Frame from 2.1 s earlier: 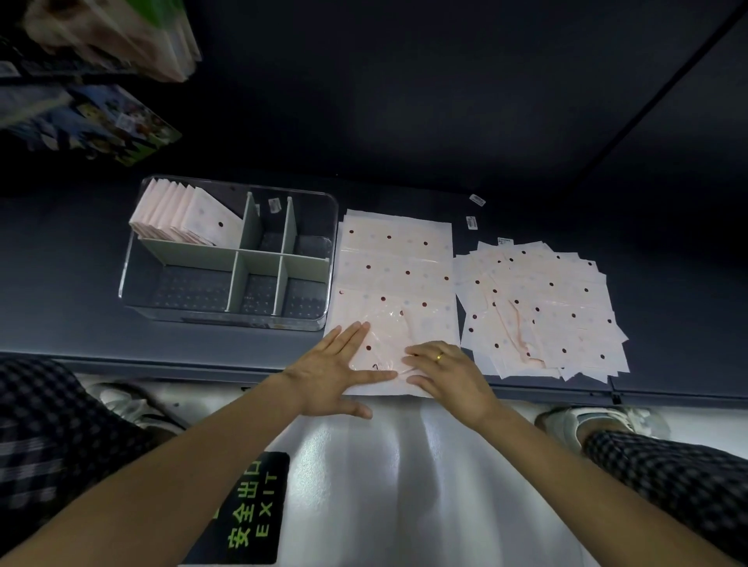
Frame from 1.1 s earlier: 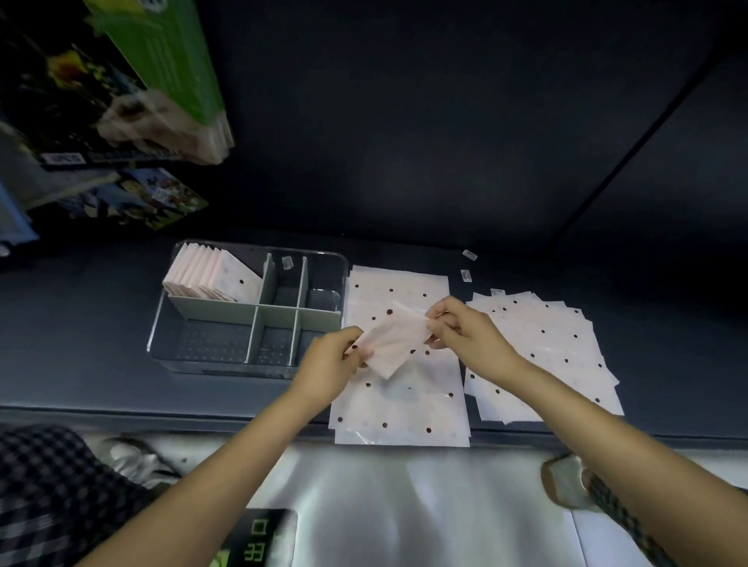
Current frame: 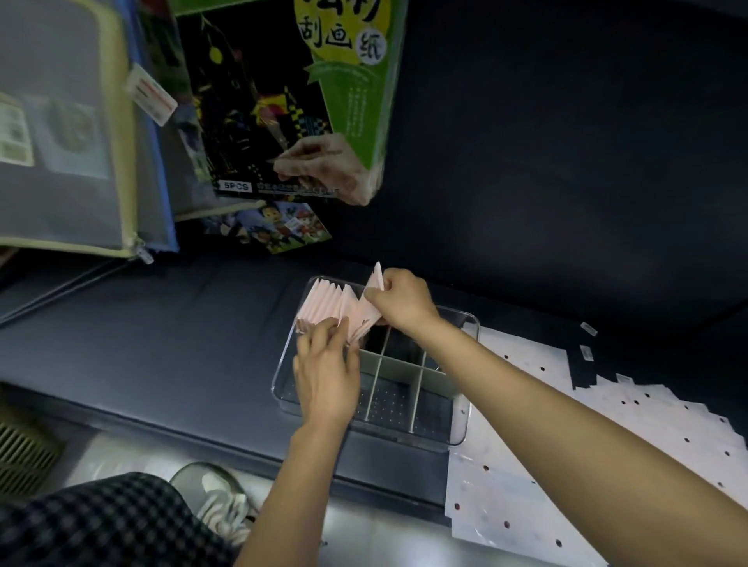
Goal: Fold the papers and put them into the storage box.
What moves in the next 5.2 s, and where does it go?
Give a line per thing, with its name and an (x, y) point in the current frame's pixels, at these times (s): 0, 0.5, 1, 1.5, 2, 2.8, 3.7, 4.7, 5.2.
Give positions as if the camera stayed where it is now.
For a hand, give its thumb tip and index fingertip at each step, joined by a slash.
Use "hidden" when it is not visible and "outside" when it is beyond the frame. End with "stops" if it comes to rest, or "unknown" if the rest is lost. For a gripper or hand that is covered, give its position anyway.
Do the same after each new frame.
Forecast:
pink polka-dot paper bag: (367, 306) (350, 319) (365, 325) stops
pink polka-dot paper bag: (508, 468) (508, 468) (508, 468) (511, 447) (538, 463) (518, 426) (514, 428) (520, 430) (517, 445)
left hand: (353, 344)/(344, 318) (346, 345)/(342, 317) (417, 359)/(420, 349) (480, 533)/(492, 510) (534, 525)/(539, 518) (546, 505)/(544, 447) (512, 518)/(502, 455) (511, 504)/(508, 450) (539, 497)/(539, 444)
right hand: (368, 291)/(377, 299) (345, 295)/(351, 323) (471, 384)/(466, 376) (586, 566)/(567, 538) (621, 552)/outside (580, 394)/(577, 399) (596, 516)/(580, 487) (586, 494)/(571, 491) (567, 432)/(556, 439)

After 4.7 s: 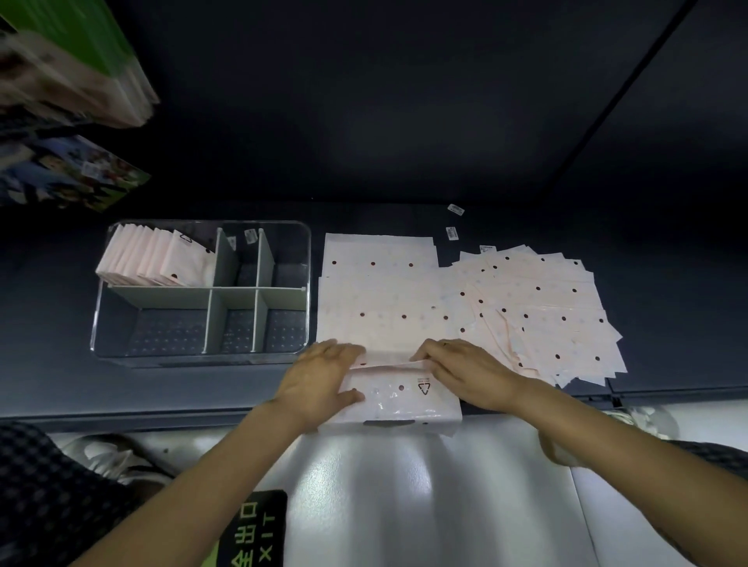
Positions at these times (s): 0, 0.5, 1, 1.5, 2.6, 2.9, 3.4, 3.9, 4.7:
pink polka-dot paper bag: (390, 321) (392, 335) (378, 340) (390, 343) (403, 363) (400, 346) (394, 341) stops
left hand: (364, 387)/(363, 342) (383, 374)/(381, 328) (398, 397)/(397, 349) (398, 397)/(399, 350) (371, 373)/(387, 367) (376, 355)/(367, 378) (398, 382)/(390, 346) (406, 422)/(402, 366) (403, 417)/(400, 363)
right hand: (427, 359)/(419, 361) (419, 311)/(414, 320) (398, 322)/(387, 305) (445, 355)/(447, 325) (417, 387)/(410, 349) (412, 372)/(402, 350) (410, 338)/(431, 350) (383, 339)/(375, 332) (413, 374)/(409, 342)

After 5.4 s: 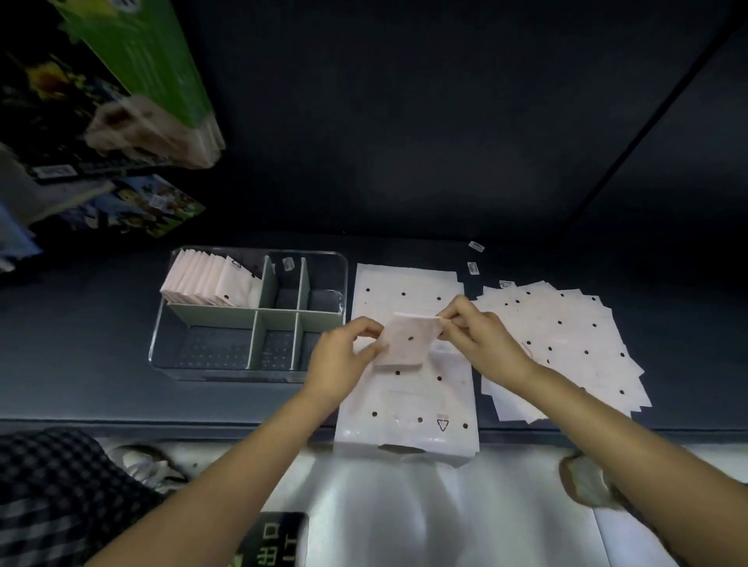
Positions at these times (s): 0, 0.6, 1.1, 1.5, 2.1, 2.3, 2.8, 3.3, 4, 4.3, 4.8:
pink polka-dot paper bag: (407, 340) (253, 258) (246, 260) (255, 265) (238, 280) (229, 276) (254, 278) stops
pink polka-dot paper bag: (407, 383) (407, 383) (407, 383) (407, 383) (407, 383) (407, 383) (407, 383) (407, 369) (409, 375) (414, 384) (413, 358)
left hand: (382, 344)/(384, 335) (213, 291)/(217, 279) (223, 291)/(228, 289) (213, 296)/(216, 283) (202, 300)/(206, 286) (199, 306)/(202, 285) (217, 310)/(219, 290) (367, 443)/(377, 406) (351, 436)/(353, 435) (359, 398)/(367, 395) (395, 436)/(397, 389)
right hand: (439, 322)/(442, 327) (263, 251)/(272, 249) (244, 249)/(255, 250) (256, 253)/(259, 256) (218, 255)/(222, 276) (213, 257)/(212, 277) (251, 275)/(246, 279) (446, 458)/(442, 423) (460, 438)/(461, 433) (461, 382)/(465, 394) (456, 389)/(457, 346)

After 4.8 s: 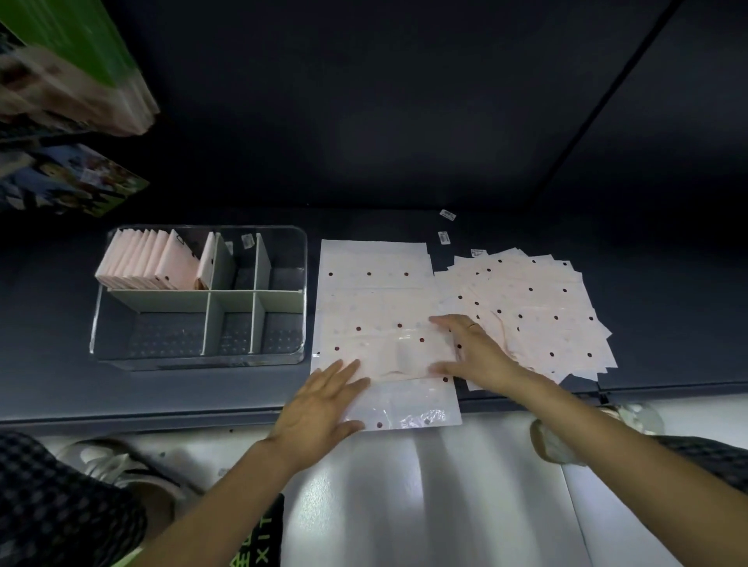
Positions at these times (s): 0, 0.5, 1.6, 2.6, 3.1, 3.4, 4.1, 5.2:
pink polka-dot paper bag: (383, 336) (383, 332) (385, 338) (390, 326) (383, 326) (386, 331) (398, 334) (366, 344)
left hand: (366, 416)/(368, 368) (374, 398)/(373, 364) (349, 410)/(347, 396) (362, 341)/(364, 302) (397, 386)/(391, 336) (395, 388)/(393, 341) (395, 368)/(390, 343) (381, 416)/(369, 374)
right hand: (428, 364)/(430, 320) (434, 339)/(430, 345) (449, 390)/(439, 366) (434, 304)/(436, 308) (435, 304)/(440, 291) (409, 360)/(398, 334) (446, 355)/(444, 351) (382, 351)/(390, 354)

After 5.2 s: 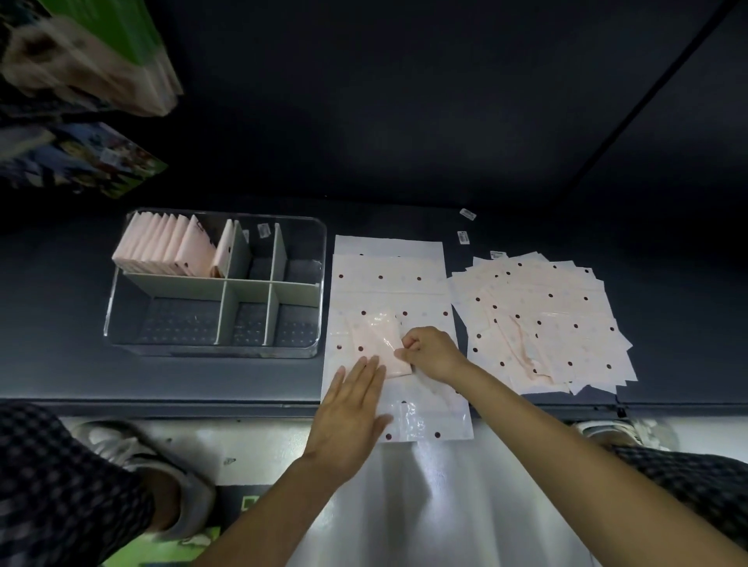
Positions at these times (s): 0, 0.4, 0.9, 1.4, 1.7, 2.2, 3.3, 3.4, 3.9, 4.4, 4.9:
pink polka-dot paper bag: (380, 343) (377, 340) (379, 347) (377, 336) (344, 300) (259, 248) (215, 239) (212, 249) stops
pink polka-dot paper bag: (397, 304) (397, 304) (397, 304) (397, 304) (397, 304) (397, 304) (397, 304) (397, 304) (358, 352) (404, 357) (417, 344)
left hand: (392, 417)/(381, 372) (396, 426)/(382, 364) (366, 425)/(364, 368) (378, 393)/(374, 346) (309, 304)/(308, 306) (222, 267)/(226, 256) (192, 261)/(201, 251) (189, 264)/(199, 256) (342, 409)/(357, 378) (354, 430)/(366, 417) (356, 317)/(361, 290)
right hand: (395, 350)/(403, 354) (384, 379)/(373, 349) (406, 393)/(403, 371) (423, 385)/(401, 362) (372, 273)/(360, 278) (268, 239)/(274, 235) (216, 242)/(205, 257) (230, 249)/(224, 257) (430, 442)/(426, 388) (457, 409)/(454, 412) (459, 308)/(457, 318)

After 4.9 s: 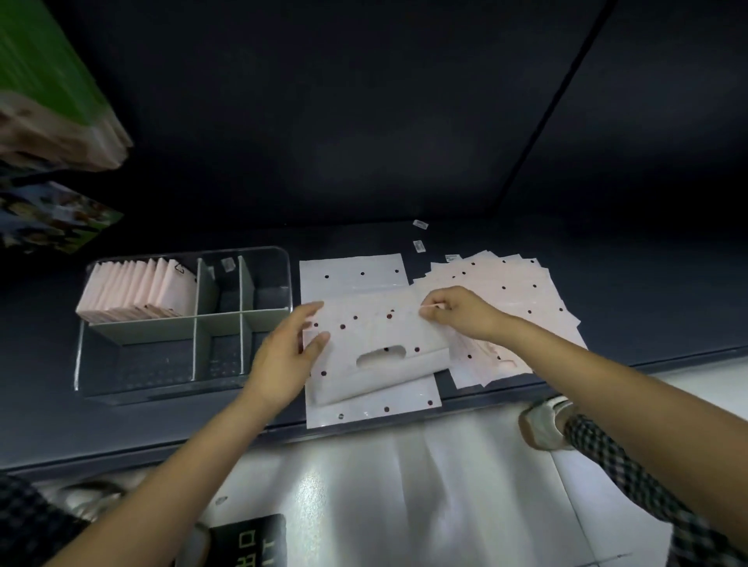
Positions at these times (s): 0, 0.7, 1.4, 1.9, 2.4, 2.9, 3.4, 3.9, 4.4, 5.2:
pink polka-dot paper bag: (376, 343) (371, 335) (367, 337) (366, 338) (366, 342) (380, 363) (373, 368) (372, 370) (371, 369) (357, 361)
left hand: (325, 331)/(327, 306) (359, 416)/(357, 366) (345, 420)/(340, 370) (326, 435)/(315, 399) (357, 391)/(351, 348) (358, 376)/(361, 338) (377, 427)/(379, 376) (374, 434)/(379, 381) (380, 425)/(379, 380) (361, 400)/(356, 395)
right hand: (419, 310)/(419, 319) (399, 287)/(399, 286) (422, 394)/(415, 354) (415, 382)/(404, 362) (417, 353)/(403, 351) (406, 335)/(400, 345) (405, 336)/(400, 340) (414, 401)/(404, 365) (447, 408)/(433, 386) (359, 393)/(363, 391)

